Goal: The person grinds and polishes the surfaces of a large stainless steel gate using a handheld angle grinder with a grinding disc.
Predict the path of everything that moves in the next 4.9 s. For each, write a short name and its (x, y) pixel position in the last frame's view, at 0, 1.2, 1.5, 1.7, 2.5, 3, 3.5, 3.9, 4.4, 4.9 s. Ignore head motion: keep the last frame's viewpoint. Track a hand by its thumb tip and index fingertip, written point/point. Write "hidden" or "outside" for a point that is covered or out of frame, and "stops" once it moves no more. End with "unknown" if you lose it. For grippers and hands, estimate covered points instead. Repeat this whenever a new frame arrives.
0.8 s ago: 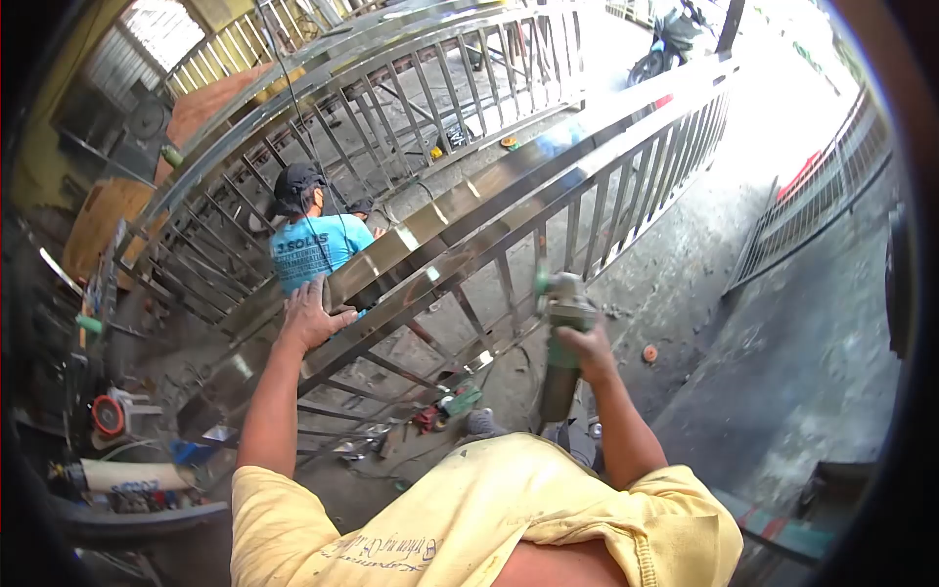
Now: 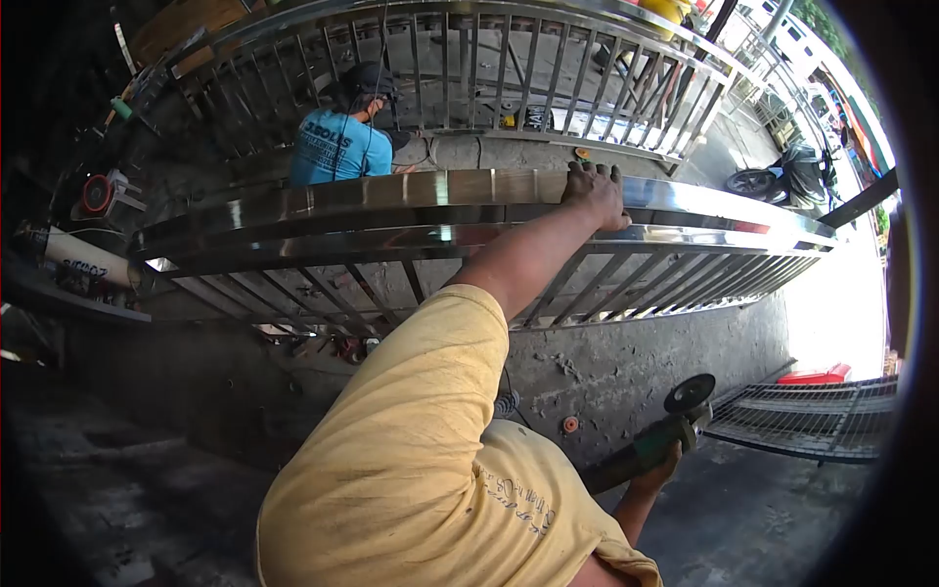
green angle grinder with disc: (663, 434) (765, 330) (776, 303) (769, 298) (740, 308) (734, 297) (687, 314) (656, 317) (608, 322) (548, 327)
left hand: (625, 222)/(611, 169) (740, 220)/(713, 184) (756, 240)/(742, 198) (728, 266)/(739, 229) (487, 260)/(459, 230) (537, 437)/(528, 441) (611, 459)/(604, 470) (560, 488)/(551, 495) (491, 471)/(489, 480) (524, 489)/(524, 488)
right hand: (680, 442)/(672, 418) (776, 334)/(762, 319) (790, 309)/(777, 292) (785, 298)/(770, 280) (755, 309)/(733, 295) (746, 310)/(727, 278) (695, 329)/(693, 302) (683, 348)/(679, 321) (633, 360)/(628, 330) (544, 355)/(535, 317)

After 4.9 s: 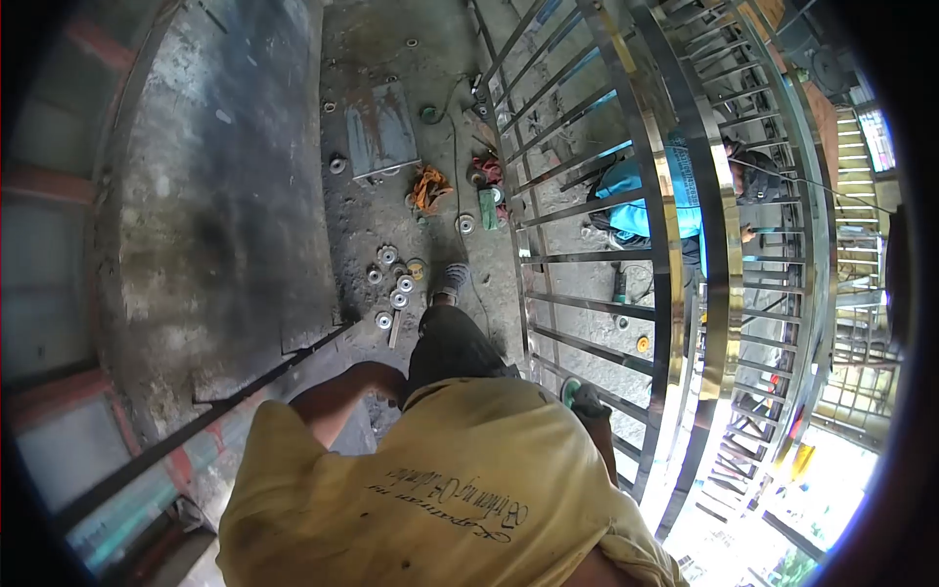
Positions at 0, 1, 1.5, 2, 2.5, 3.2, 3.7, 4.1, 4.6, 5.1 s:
green angle grinder with disc: (585, 401) hidden hidden hidden (552, 410) (522, 302) (549, 406) (559, 479) (558, 468) (542, 421)
small rusty gray metal stool: (380, 129) (380, 129) (380, 129) (380, 129) (380, 129) (375, 130) (379, 166) (370, 257) (402, 353) (418, 365)
right hand: (560, 402)/(590, 386) (563, 466)/(591, 450) (562, 460)/(588, 442) (557, 462)/(585, 448) (539, 419)/(572, 408) (509, 304)/(542, 303) (534, 412)/(567, 404) (544, 496)/(576, 477) (545, 487)/(576, 463) (532, 438)/(556, 416)

